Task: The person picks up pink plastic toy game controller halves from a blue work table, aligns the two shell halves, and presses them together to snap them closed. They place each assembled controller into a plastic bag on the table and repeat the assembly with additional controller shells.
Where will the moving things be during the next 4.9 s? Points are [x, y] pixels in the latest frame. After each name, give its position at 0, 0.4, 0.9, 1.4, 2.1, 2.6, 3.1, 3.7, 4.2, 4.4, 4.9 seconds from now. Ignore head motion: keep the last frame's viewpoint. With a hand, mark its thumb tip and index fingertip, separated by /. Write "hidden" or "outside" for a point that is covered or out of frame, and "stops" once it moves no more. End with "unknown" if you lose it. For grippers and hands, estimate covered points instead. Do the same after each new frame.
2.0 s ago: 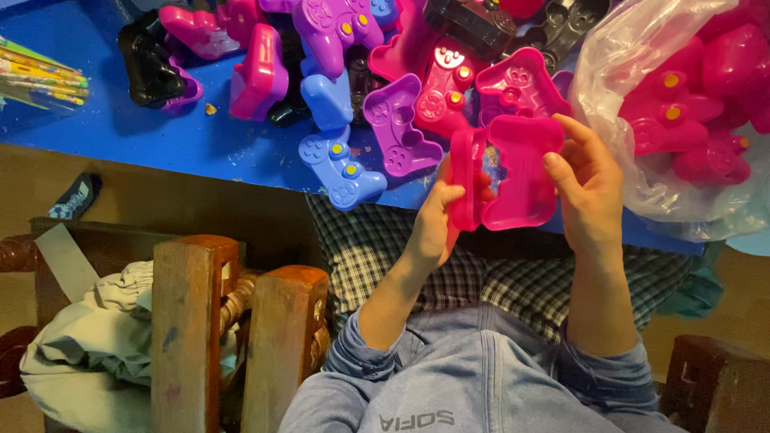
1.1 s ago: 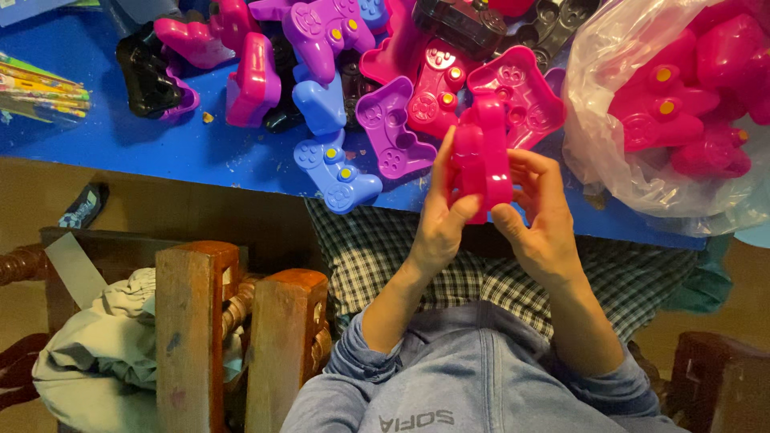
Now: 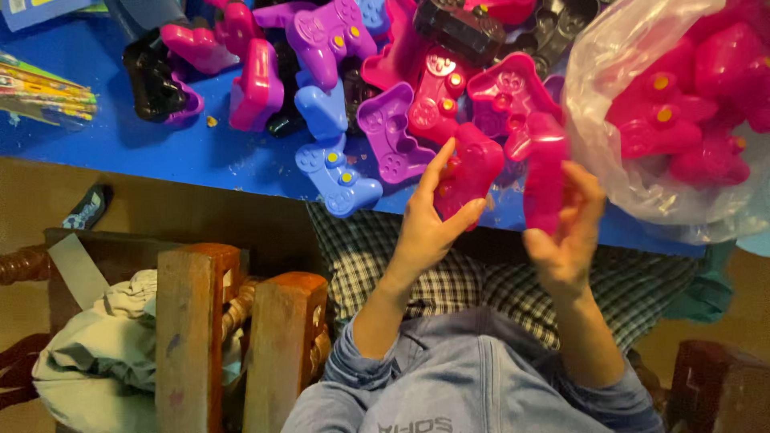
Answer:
pink controller front shell with yellow buttons: [467, 172] [460, 172] [455, 170] [452, 167] [480, 168] [486, 170] [488, 172] [487, 170] [481, 171] [477, 176] [503, 185]
pink controller back shell: [545, 178] [500, 192] [543, 171] [542, 173] [506, 177] [510, 175] [514, 179] [512, 177] [490, 173] [480, 178] [503, 201]
left hand: [481, 203]/[451, 139] [446, 179]/[452, 144] [414, 165]/[465, 156] [432, 174]/[445, 141] [483, 199]/[464, 141] [485, 198]/[472, 143] [491, 207]/[478, 148] [490, 205]/[479, 151] [484, 195]/[459, 147] [448, 180]/[448, 142] [468, 209]/[447, 144]
right hand: [520, 226]/[561, 162] [486, 243]/[517, 168] [595, 207]/[543, 141] [589, 216]/[548, 145] [479, 237]/[522, 161] [477, 239]/[525, 162] [482, 241]/[525, 163] [476, 240]/[508, 170] [465, 230]/[501, 175] [490, 226]/[559, 161] [505, 214]/[538, 168]

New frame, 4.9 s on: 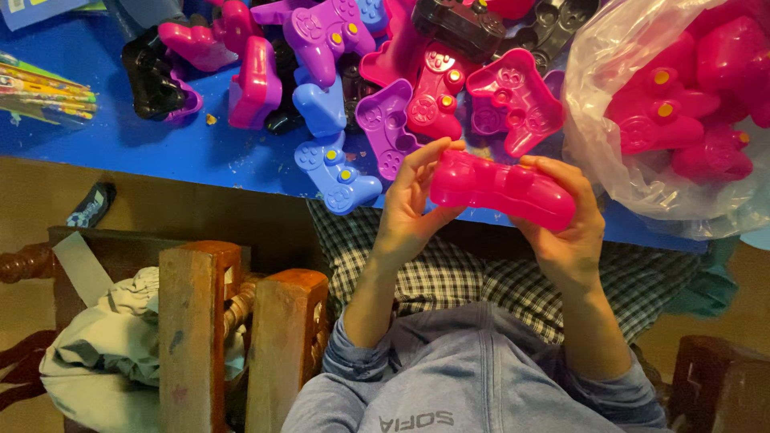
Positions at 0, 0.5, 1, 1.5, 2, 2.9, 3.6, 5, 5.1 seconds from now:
pink controller front shell with yellow buttons: [502, 183] [501, 192] [489, 190] [562, 197] [746, 85] [712, 121] stops
pink controller back shell: [502, 198] [501, 210] [489, 208] [559, 211] [738, 97] [705, 131] stops
pink controller front shell with yellow buttons: [516, 99] [516, 99] [516, 99] [516, 99] [516, 99] [516, 99] [510, 94] [470, 188] [469, 189]
left hand: [467, 207]/[446, 142] [463, 207]/[454, 166] [467, 228]/[463, 177] [465, 220]/[443, 152] [472, 197]/[473, 166] [472, 194]/[474, 167] [469, 199]/[471, 174] [436, 174]/[458, 170] [435, 174]/[459, 172]
right hand: [505, 211]/[538, 165] [512, 217]/[536, 173] [497, 228]/[531, 181] [559, 242]/[619, 201] [685, 153]/[742, 132] [712, 189]/[720, 178] [504, 159]/[527, 108] [512, 197]/[492, 164] [509, 200]/[490, 167]

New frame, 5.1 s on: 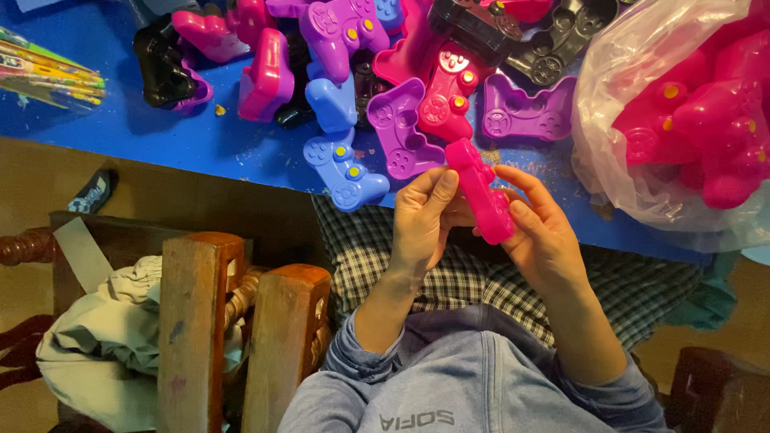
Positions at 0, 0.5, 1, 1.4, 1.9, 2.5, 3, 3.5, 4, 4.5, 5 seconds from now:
pink controller front shell with yellow buttons: [480, 191] [521, 171] [518, 162] [515, 159] [515, 163] [487, 193] [509, 187] [550, 194] [558, 201] [589, 172] [600, 179]
pink controller back shell: [404, 46] [404, 46] [404, 46] [404, 46] [404, 46] [413, 28] [416, 26] [515, 139] [510, 181] [504, 162] [487, 157]
left hand: [445, 175]/[469, 174] [504, 225]/[506, 201] [459, 189]/[476, 173] [480, 199]/[475, 170] [518, 221]/[523, 202] [408, 72]/[398, 36] [381, 45]/[387, 4] [445, 163]/[455, 138] [519, 216]/[499, 153] [499, 187]/[486, 134] [483, 179]/[482, 124]
right hand: [519, 204]/[499, 170] [499, 217]/[532, 143] [497, 203]/[564, 168] [500, 202]/[579, 161] [480, 216]/[538, 162] [466, 239]/[485, 190] [467, 243]/[522, 178] [498, 243]/[575, 168] [525, 228]/[555, 171] [565, 215]/[616, 170] [575, 222]/[634, 171]

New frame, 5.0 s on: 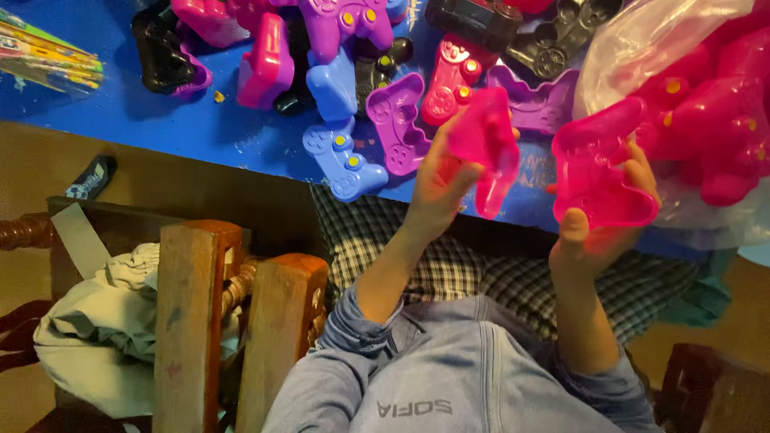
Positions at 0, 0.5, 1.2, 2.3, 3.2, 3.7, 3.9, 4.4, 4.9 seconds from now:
pink controller front shell with yellow buttons: [598, 171] [605, 167] [583, 180] [522, 202] [622, 200] [620, 196] [619, 195] [599, 187] [534, 174]
pink controller back shell: [486, 147] [466, 149] [470, 161] [496, 177] [493, 171] [489, 167] [487, 166] [482, 164] [491, 160]
left hand: [481, 169]/[482, 114] [432, 153]/[482, 115] [440, 168]/[484, 131] [491, 183]/[497, 137] [444, 152]/[484, 131] [439, 149]/[479, 128] [436, 148]/[477, 127] [421, 143]/[470, 125] [496, 199]/[472, 124]
right hand: [572, 213]/[632, 164] [650, 229]/[634, 144] [526, 232]/[600, 156] [483, 240]/[526, 158] [622, 241]/[599, 165] [628, 230]/[597, 161] [626, 229]/[594, 161] [628, 211]/[572, 157] [536, 189]/[526, 139]

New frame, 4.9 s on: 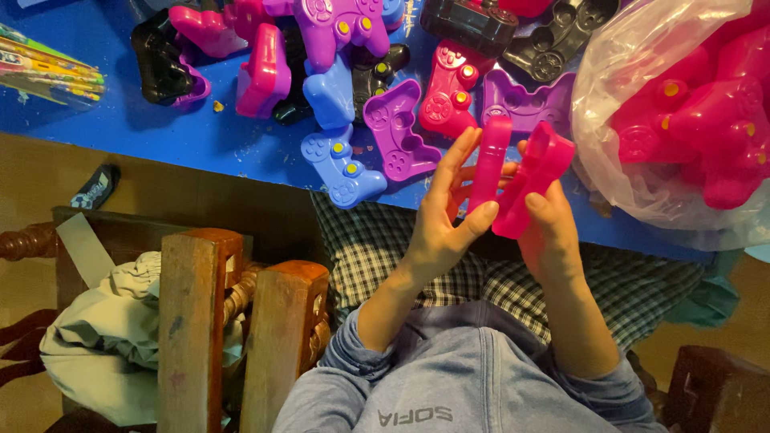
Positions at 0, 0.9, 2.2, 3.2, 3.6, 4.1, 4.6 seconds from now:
pink controller front shell with yellow buttons: [533, 180] [528, 182] [531, 180] [489, 177] [511, 175] [504, 174] [491, 184]
pink controller back shell: [488, 168] [504, 175] [509, 170] [482, 159] [506, 158] [498, 157] [491, 165]
left hand: [494, 207]/[470, 132] [504, 222]/[496, 157] [519, 237]/[503, 145] [480, 198]/[448, 136] [498, 194]/[474, 142] [487, 189]/[471, 143] [480, 197]/[458, 140]
right hand: [535, 196]/[524, 145] [527, 198]/[511, 156] [526, 199]/[510, 164] [533, 179]/[532, 140] [557, 187]/[547, 140] [548, 179]/[540, 141] [514, 185]/[524, 140]

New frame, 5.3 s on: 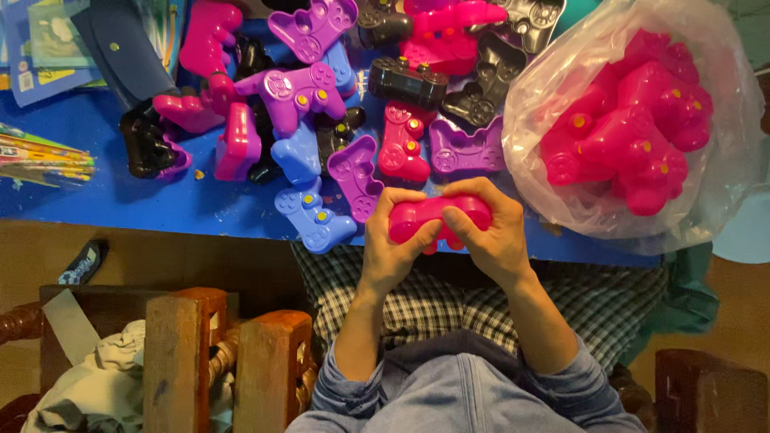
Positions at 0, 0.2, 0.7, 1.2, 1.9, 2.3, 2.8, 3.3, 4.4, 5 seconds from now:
pink controller front shell with yellow buttons: [439, 225] [437, 223] [444, 233] [442, 241] [456, 199] [448, 202] [436, 198] [439, 175] [449, 183] [448, 184]
pink controller back shell: [439, 209] [436, 207] [439, 216] [441, 223] [461, 185] [435, 206] [421, 200] [422, 176] [433, 181] [433, 182]
left hand: [440, 224]/[420, 197] [439, 230]/[416, 189] [452, 256]/[418, 210] [445, 266]/[423, 215] [449, 215]/[403, 155] [455, 216]/[433, 165] [404, 180]/[399, 151] [435, 198]/[415, 142] [410, 186]/[424, 142] [415, 180]/[428, 139]
right hand: [444, 211]/[449, 192] [442, 219]/[455, 180] [478, 229]/[467, 171] [443, 250]/[473, 201] [446, 215]/[469, 161] [472, 195]/[464, 150] [416, 227]/[433, 153] [440, 183]/[453, 133] [422, 204]/[451, 153] [422, 211]/[447, 153]

